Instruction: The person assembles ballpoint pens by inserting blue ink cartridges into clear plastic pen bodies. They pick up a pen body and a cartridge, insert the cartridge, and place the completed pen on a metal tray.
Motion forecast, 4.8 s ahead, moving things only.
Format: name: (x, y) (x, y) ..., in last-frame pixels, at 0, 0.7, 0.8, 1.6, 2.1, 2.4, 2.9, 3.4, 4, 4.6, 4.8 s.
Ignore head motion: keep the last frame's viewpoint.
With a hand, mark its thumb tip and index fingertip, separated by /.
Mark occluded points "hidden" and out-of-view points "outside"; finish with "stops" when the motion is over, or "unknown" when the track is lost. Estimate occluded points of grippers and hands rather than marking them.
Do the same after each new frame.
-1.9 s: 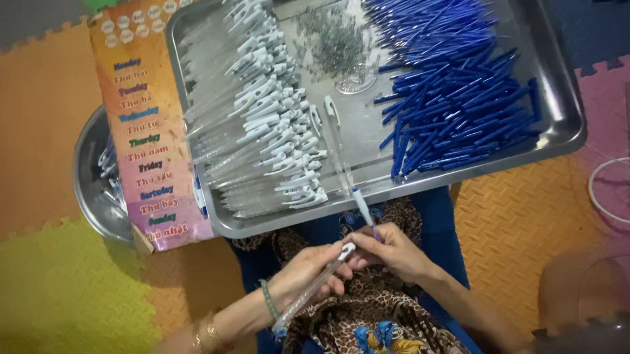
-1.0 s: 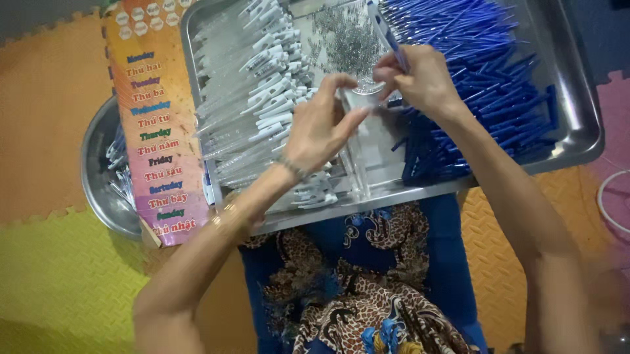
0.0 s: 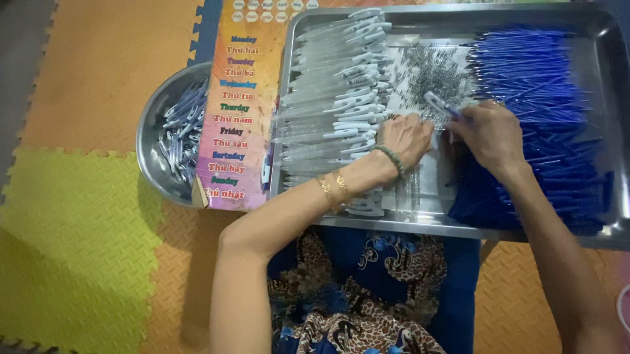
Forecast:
white and blue ballpoint pen: (457, 116) (489, 153) (494, 166) (492, 190) (422, 212) (429, 207) (460, 218) (480, 218) (485, 233) (473, 238) (445, 270)
clear pen barrel with white clip: (406, 182) (391, 160) stops
clear pen with white clip: (268, 157) (268, 157) (268, 157) (257, 156) (359, 191) (379, 191) (371, 191) (381, 217) (387, 213) (380, 218) (375, 221)
dark blue pen plunger tube: hidden hidden hidden hidden hidden hidden (342, 144) (378, 171) (394, 173) (387, 172) (384, 169)
left hand: (430, 143)/(420, 133) (159, 159)/(157, 148) (182, 163)/(177, 154) (262, 156)/(257, 137) (343, 200)/(350, 189) (373, 189)/(367, 154) (366, 182)/(366, 151) (385, 222)/(388, 183) (390, 224)/(395, 191) (390, 230)/(391, 202) (386, 227)/(385, 205)
right hand: (447, 123)/(460, 121) (475, 155)/(484, 153) (477, 168)/(488, 163) (472, 192)/(480, 190) (417, 207)/(403, 183) (403, 212)/(398, 212) (438, 214)/(412, 206) (407, 218)/(419, 211) (406, 211)/(420, 212) (398, 216)/(412, 217) (395, 232)/(399, 237)

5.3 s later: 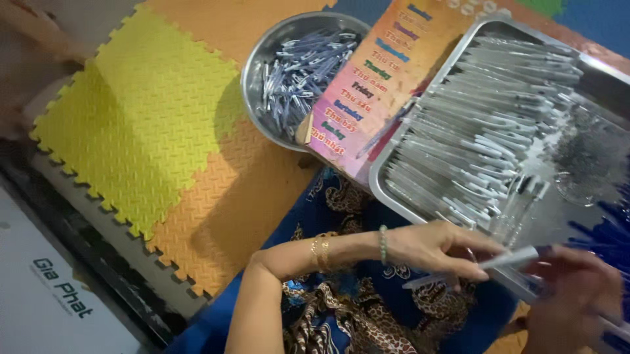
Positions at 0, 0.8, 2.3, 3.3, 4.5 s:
white and blue ballpoint pen: (581, 310) (618, 310) outside outside outside
clear pen with white clip: (477, 267) (483, 265) (462, 256) (466, 248) (459, 248)
dark blue pen plunger tube: (543, 252) (552, 269) hidden hidden hidden
thin blue ink cartridge: hidden hidden (530, 269) (534, 261) (559, 265)
left hand: (481, 277)/(512, 254) (483, 268)/(512, 263) (504, 272)/(520, 268) (506, 264)/(523, 261) (496, 256)/(515, 256)
right hand: (599, 262)/(553, 254) (584, 264)/(567, 268) outside outside (619, 265)/(600, 273)

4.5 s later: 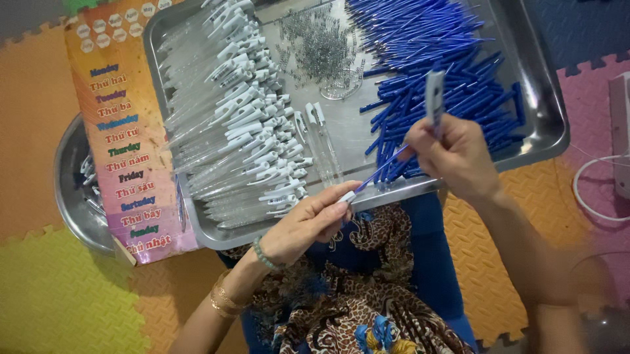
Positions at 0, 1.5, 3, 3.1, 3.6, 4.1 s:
white and blue ballpoint pen: (434, 123) (514, 36) (391, 85) (380, 73) (351, 67) (350, 68)
clear pen with white clip: (317, 222) (290, 215) (238, 197) (272, 192) (329, 153) (352, 145)
left hand: (342, 204)/(360, 183) (309, 199)/(327, 178) (260, 187)/(251, 156) (284, 177)/(275, 135) (327, 113)/(313, 103) (336, 131)/(341, 104)
right hand: (408, 133)/(405, 149) (480, 30)/(461, 42) (366, 104)/(360, 102) (359, 88)/(357, 99) (342, 79)/(341, 79) (340, 80)/(342, 81)

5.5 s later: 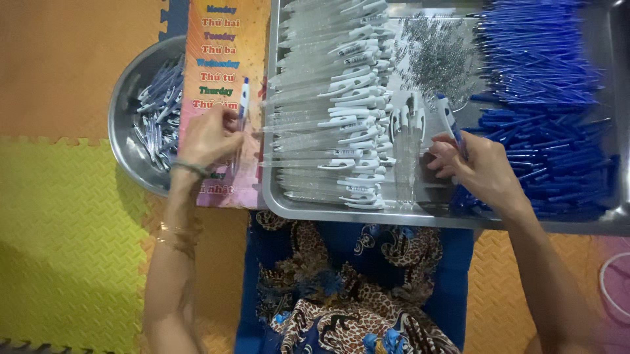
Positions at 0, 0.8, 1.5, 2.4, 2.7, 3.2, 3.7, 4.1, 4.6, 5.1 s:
white and blue ballpoint pen: (457, 136) (483, 200) (470, 205) (436, 276) (525, 254) (473, 191) (494, 183) (506, 174) (551, 171) (529, 187)
clear pen with white clip: (240, 123) (378, 194) (386, 202) (392, 206) (392, 213) (397, 215) (403, 218) (400, 220) (405, 223) (421, 241)
dark blue pen plunger tube: (246, 81) (378, 136) (391, 150) (396, 153) (404, 157) (425, 171) (449, 187) (453, 183) (482, 180) (472, 198)
left hand: (239, 136)/(239, 122) (368, 199)/(381, 172) (381, 206)/(392, 181) (390, 210)/(396, 187) (389, 214)/(402, 190) (396, 218)/(413, 195) (401, 223)/(418, 193) (398, 224)/(417, 194) (401, 224)/(421, 199) (421, 231)/(445, 207)
right hand: (436, 144)/(433, 146) (407, 197)/(420, 189) (400, 191)/(412, 190) (389, 217)/(395, 222) (473, 228)/(448, 232) (436, 180)/(425, 179) (466, 168)/(450, 178) (480, 161)/(468, 165) (524, 160)/(505, 163) (502, 175)/(487, 176)

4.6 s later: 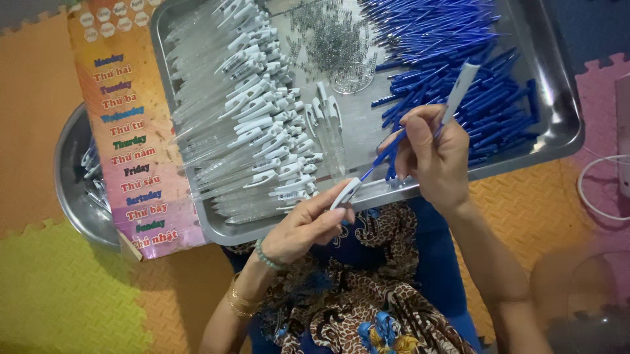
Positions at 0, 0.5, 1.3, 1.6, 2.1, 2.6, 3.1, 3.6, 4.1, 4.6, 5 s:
white and blue ballpoint pen: (445, 120) (433, 141) (440, 151) (493, 127) (489, 113) (423, 157) (431, 143) (449, 137) (518, 16) (489, 38) (465, 57)
clear pen with white clip: (327, 214) (341, 228) (341, 229) (339, 231) (344, 228) (343, 229) (338, 229) (339, 228) (339, 230) (334, 229) (331, 231)
dark blue pen plunger tube: (390, 148) (386, 169) (397, 171) (433, 152) hidden hidden hidden hidden hidden hidden hidden
thin blue ink cartridge: (366, 175) (368, 181) (371, 192) (372, 186) (379, 179) (381, 183) (383, 174) (399, 163) hidden hidden hidden
left hand: (338, 212)/(353, 180) (355, 214)/(375, 182) (356, 209)/(373, 191) (354, 206)/(373, 189) (361, 200)/(379, 181) (363, 203)/(380, 183) (354, 203)/(374, 182) (357, 205)/(374, 191) (355, 200)/(372, 188) (348, 201)/(364, 186) (347, 205)/(362, 187)
right hand: (417, 118)/(406, 125) (404, 137)/(395, 142) (415, 141)/(404, 144) (458, 122)/(452, 120) (468, 111)/(478, 109) (392, 165)/(387, 159) (402, 138)/(398, 151) (410, 136)/(406, 135) (491, 9)/(494, 3) outside (445, 72)/(428, 67)

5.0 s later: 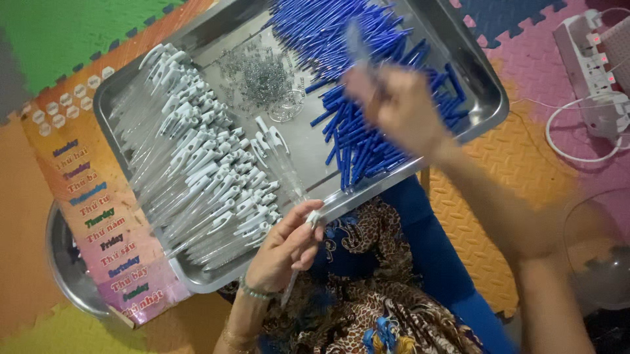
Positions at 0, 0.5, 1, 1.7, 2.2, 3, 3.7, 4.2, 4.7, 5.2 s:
white and blue ballpoint pen: (366, 69) (315, 205) (325, 186) (328, 178) (298, 80) (293, 91) (292, 88) (249, 109) (156, 136) (143, 119)
clear pen with white clip: (299, 256) (285, 265) (268, 255) (223, 296) (288, 183) (277, 181) (277, 181) (277, 181) hidden hidden
left hand: (309, 227)/(321, 205) (292, 233)/(299, 201) (299, 287)/(274, 230) (245, 281)/(245, 262) (296, 183)/(294, 180) (245, 206)/(271, 179) (99, 214)/(113, 186) (127, 221)/(129, 188) (161, 189)/(139, 166) (162, 163)/(139, 140)
right hand: (352, 87)/(340, 85) (302, 220)/(299, 225) (299, 193)/(285, 198) (303, 196)/(296, 204) (286, 97)/(289, 101) (288, 99)/(301, 103) (285, 98)/(289, 97) (247, 118)/(245, 113) (163, 135)/(166, 126) (153, 124)/(152, 113)

